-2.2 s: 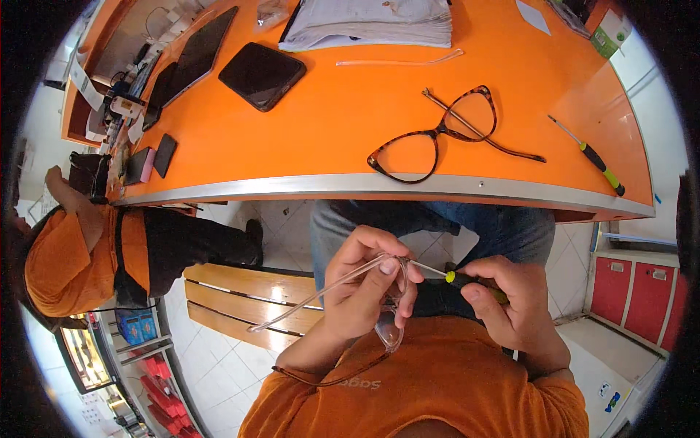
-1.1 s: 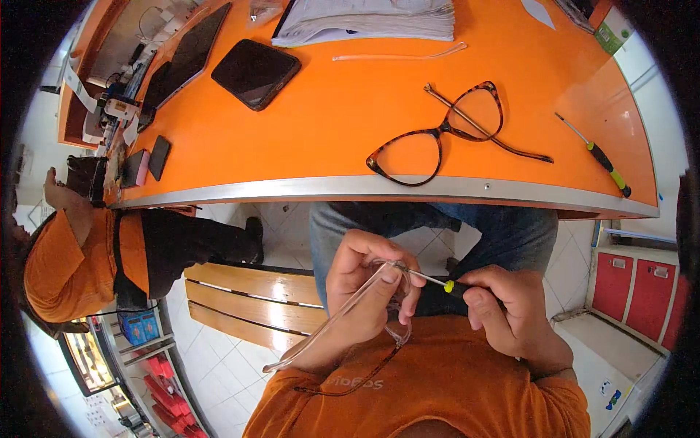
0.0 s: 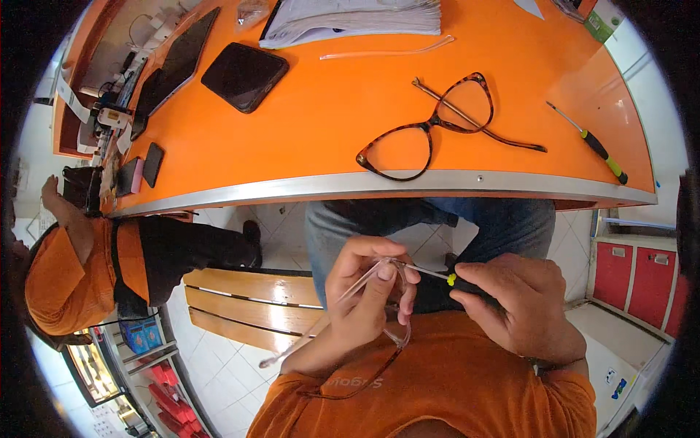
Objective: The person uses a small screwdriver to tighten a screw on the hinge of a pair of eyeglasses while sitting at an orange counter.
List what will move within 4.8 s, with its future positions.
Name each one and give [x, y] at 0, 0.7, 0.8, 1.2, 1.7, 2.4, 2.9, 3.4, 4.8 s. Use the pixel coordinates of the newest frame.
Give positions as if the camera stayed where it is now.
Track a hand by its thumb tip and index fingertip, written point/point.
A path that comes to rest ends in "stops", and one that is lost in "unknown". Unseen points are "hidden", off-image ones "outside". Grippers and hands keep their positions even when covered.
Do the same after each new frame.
clear-framed eyeglasses with one tortoiseshell arm: [394, 308] [393, 308] [394, 306] [399, 314] [401, 319] [402, 322] [405, 322] stops
small black and yellow screwdriver: [454, 280] [451, 281] [450, 280] [452, 286] [459, 283] [459, 283] [459, 279] [464, 286] [467, 286]
left hand: [386, 268]/[391, 248] [384, 269]/[395, 254] [385, 268]/[396, 253] [393, 269]/[399, 251] [398, 276]/[405, 259] [401, 275]/[408, 261] [403, 275]/[411, 261] [406, 277]/[415, 262] [410, 280]/[417, 265]
right hand: [462, 299]/[468, 269] [457, 304]/[462, 271] [454, 302]/[459, 271] [464, 301]/[458, 287] [465, 298]/[470, 276] [469, 306]/[490, 283] [465, 302]/[490, 273] [467, 312]/[488, 274] [471, 303]/[494, 281]

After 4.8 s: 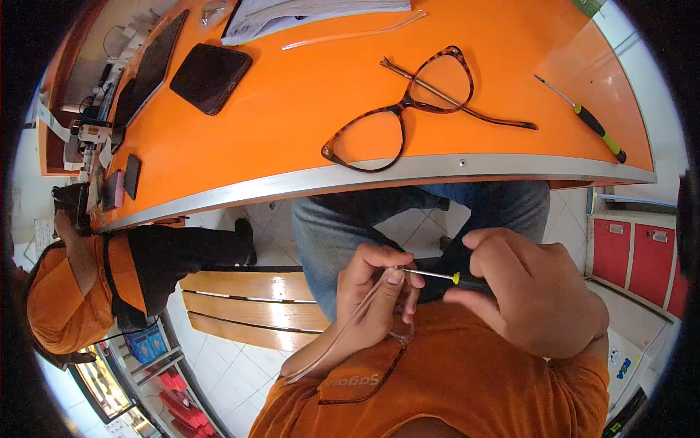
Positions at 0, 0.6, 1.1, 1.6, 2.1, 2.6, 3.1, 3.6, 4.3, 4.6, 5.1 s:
small black and yellow screwdriver: [458, 279] [459, 281] [467, 284] [472, 294] [472, 292] [470, 293] [480, 279] [478, 279] [472, 284] [468, 273] [466, 265]
left hand: [398, 274]/[404, 258] [398, 276]/[405, 260] [402, 281]/[394, 254] [401, 293]/[393, 274] [401, 291]/[395, 274] [404, 288]/[396, 272] [419, 291]/[402, 272] [416, 284]/[400, 272] [407, 277]/[395, 268] [404, 266]/[395, 257] [401, 264]/[398, 253]
right hand: [463, 297]/[487, 272] [462, 303]/[483, 278] [485, 306]/[501, 285] [489, 321]/[492, 287] [472, 311]/[491, 285] [468, 315]/[492, 288] [481, 289]/[490, 264] [477, 290]/[486, 266] [475, 307]/[487, 275] [475, 288]/[481, 257] [476, 277]/[488, 270]

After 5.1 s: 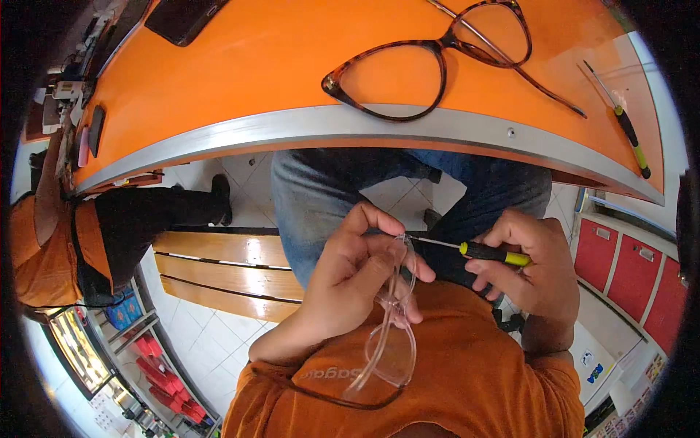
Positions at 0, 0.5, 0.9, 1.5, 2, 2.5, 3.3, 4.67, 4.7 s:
clear-framed eyeglasses with one tortoiseshell arm: [390, 312] [391, 317] [395, 323] [389, 328] [392, 330] [377, 330] [418, 314] [386, 315] [386, 316]
small black and yellow screwdriver: [467, 250] [471, 260] [469, 261] [472, 263] [477, 267] [484, 267] [459, 272] [450, 280] [451, 281]
left hand: [396, 242]/[393, 228] [392, 241]/[394, 237] [383, 241]/[391, 240] [392, 244]/[393, 246] [399, 248]/[399, 248] [400, 251]/[417, 247] [380, 253]/[389, 242] [380, 271]/[387, 257] [380, 272]/[385, 258]
right hand: [477, 265]/[491, 259] [476, 277]/[493, 261] [478, 281]/[488, 262] [481, 289]/[490, 256] [483, 285]/[492, 256] [496, 278]/[498, 263] [468, 286]/[482, 280] [456, 300]/[455, 276] [456, 300]/[456, 276]

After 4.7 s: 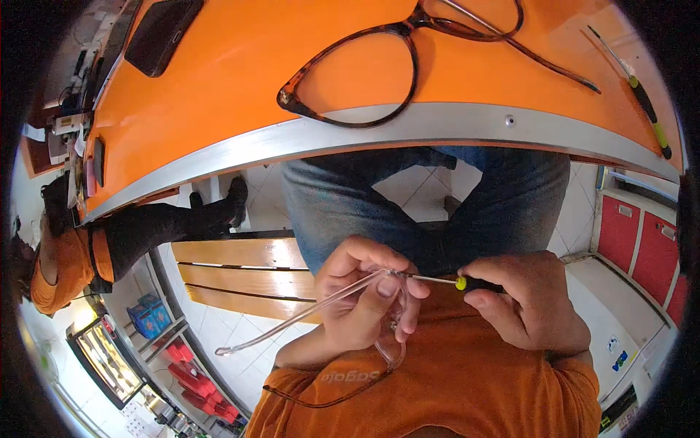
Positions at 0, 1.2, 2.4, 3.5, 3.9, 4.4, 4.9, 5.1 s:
small black and yellow screwdriver: [464, 283] [468, 288] [480, 283] stops
left hand: [387, 278]/[391, 263] [401, 286]/[400, 265] [404, 284]/[405, 261] [404, 283]/[409, 262] [401, 279]/[403, 258] [402, 282]/[405, 261] stops
right hand: [469, 303]/[469, 276] [486, 286]/[484, 293] [486, 302]/[496, 279] [485, 295]/[494, 268] [491, 299]/[503, 263] [491, 301]/[492, 275] [480, 300]/[494, 276] [480, 299]/[494, 278]

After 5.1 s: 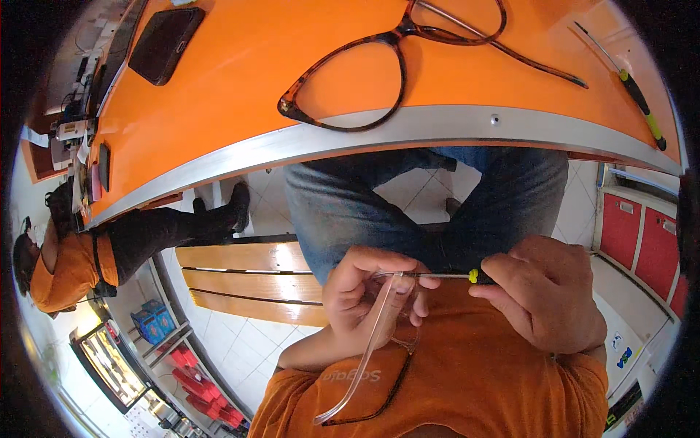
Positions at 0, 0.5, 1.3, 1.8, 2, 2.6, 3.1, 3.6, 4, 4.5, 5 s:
clear-framed eyeglasses with one tortoiseshell arm: [404, 322] [404, 322] [405, 322] [403, 322] [405, 324] [410, 323] [438, 304] [463, 311] [417, 321] [387, 309] [400, 317]
small black and yellow screwdriver: [476, 276] [479, 275] [477, 280] [470, 282] [471, 286] [468, 283] [466, 253] [465, 249] [476, 262] [474, 269] [434, 274]
left hand: [402, 283]/[401, 261] [403, 285]/[404, 262] [401, 285]/[397, 266] [400, 286]/[398, 266] [402, 291]/[401, 265] [404, 285]/[399, 263] [417, 266]/[417, 249] [445, 290]/[438, 266] [421, 286]/[426, 273] [386, 273]/[399, 250] [382, 263]/[391, 241]
right hand: [479, 295]/[492, 274] [484, 293]/[489, 263] [475, 300]/[496, 277] [472, 295]/[489, 289] [478, 293]/[498, 295] [479, 282]/[487, 296] [470, 244]/[463, 266] [461, 245]/[448, 250] [469, 283]/[473, 249] [467, 287]/[463, 259] [461, 297]/[446, 277]

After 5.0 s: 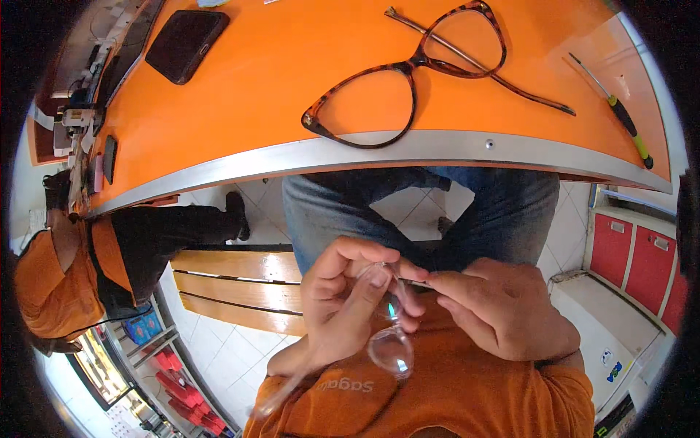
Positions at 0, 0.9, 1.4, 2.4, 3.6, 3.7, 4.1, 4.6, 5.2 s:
clear-framed eyeglasses with one tortoiseshell arm: [394, 323] [376, 347] [380, 361] [385, 370] [384, 378] stops
small black and yellow screwdriver: [427, 285] [443, 291] [441, 320] [449, 335] [451, 342] [451, 341] [456, 335] [452, 347] [453, 345]
left hand: [379, 271]/[388, 251] [408, 300]/[414, 290] [424, 324]/[428, 319] [430, 337]/[434, 337] [435, 345]/[439, 346] [435, 346]/[439, 346] [434, 339]/[437, 342] [437, 350]/[436, 353] [434, 347]/[435, 349]
right hand: [452, 307]/[438, 288] [463, 298]/[477, 290] [465, 322]/[487, 308] [469, 336]/[490, 325] [467, 343]/[486, 328] [466, 343]/[486, 327] [466, 341]/[482, 324] [463, 353]/[479, 333] [462, 351]/[483, 338]

